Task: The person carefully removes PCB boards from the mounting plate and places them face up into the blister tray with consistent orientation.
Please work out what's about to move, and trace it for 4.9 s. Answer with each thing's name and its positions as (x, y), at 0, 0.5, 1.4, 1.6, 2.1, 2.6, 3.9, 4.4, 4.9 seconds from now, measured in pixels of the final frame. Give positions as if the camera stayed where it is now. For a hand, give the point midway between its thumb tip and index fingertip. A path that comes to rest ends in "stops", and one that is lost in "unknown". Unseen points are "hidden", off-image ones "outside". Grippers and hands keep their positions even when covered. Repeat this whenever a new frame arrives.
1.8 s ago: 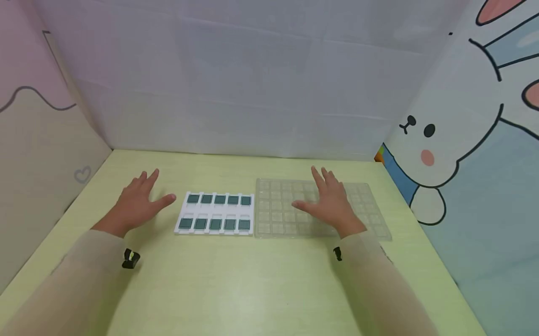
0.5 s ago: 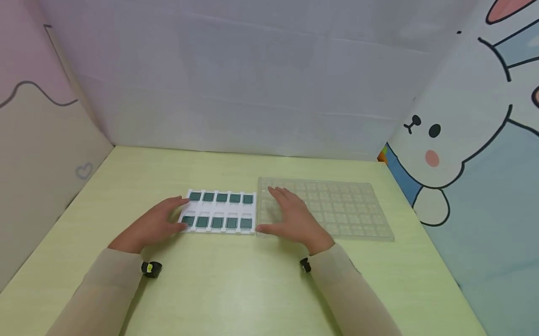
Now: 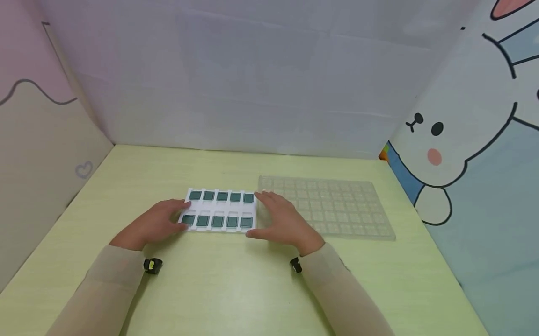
right hand: (249, 213) (247, 219) (247, 225) stops

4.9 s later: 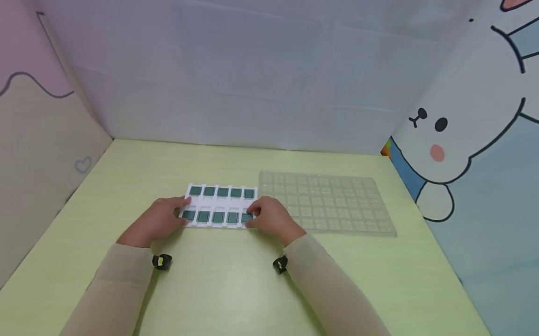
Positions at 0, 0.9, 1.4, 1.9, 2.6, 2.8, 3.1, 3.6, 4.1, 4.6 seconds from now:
small green square PCB: (247, 217) (259, 210) (267, 214) (269, 215) (267, 217) stops
right hand: (244, 220) (256, 213) (265, 216) (267, 217) (265, 220) (266, 219) (265, 219) (264, 220) (264, 220) (262, 210)

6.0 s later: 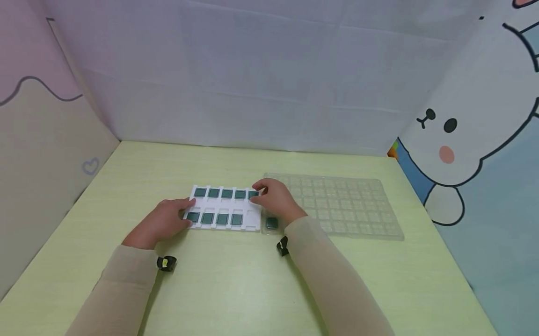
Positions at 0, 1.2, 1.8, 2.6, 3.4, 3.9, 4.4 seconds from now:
small green square PCB: (253, 195) (254, 195) (254, 194) (257, 194) (263, 203) (271, 208) (279, 212)
right hand: (250, 194) (250, 196) (249, 196) (252, 195) (259, 205) (267, 211) (274, 214)

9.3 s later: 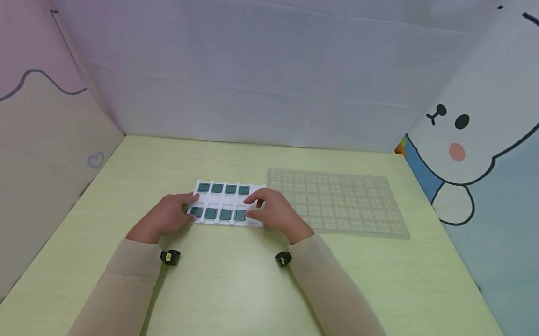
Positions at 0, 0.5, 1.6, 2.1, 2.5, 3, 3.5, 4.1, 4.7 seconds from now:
right hand: (245, 209) (238, 211) (234, 215) stops

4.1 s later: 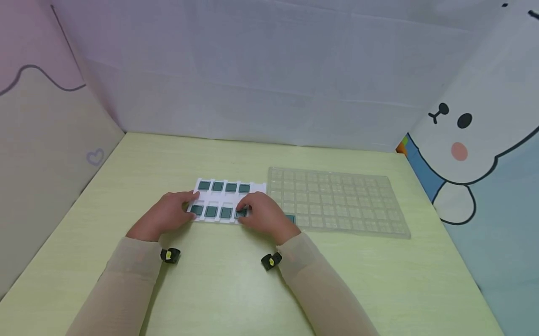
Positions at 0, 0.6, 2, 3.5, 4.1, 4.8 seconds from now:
small green square PCB: (242, 213) (241, 212) (260, 212) (284, 213) (290, 215) (299, 216)
right hand: (236, 216) (236, 215) (256, 215) (279, 217) (285, 217) (294, 220)

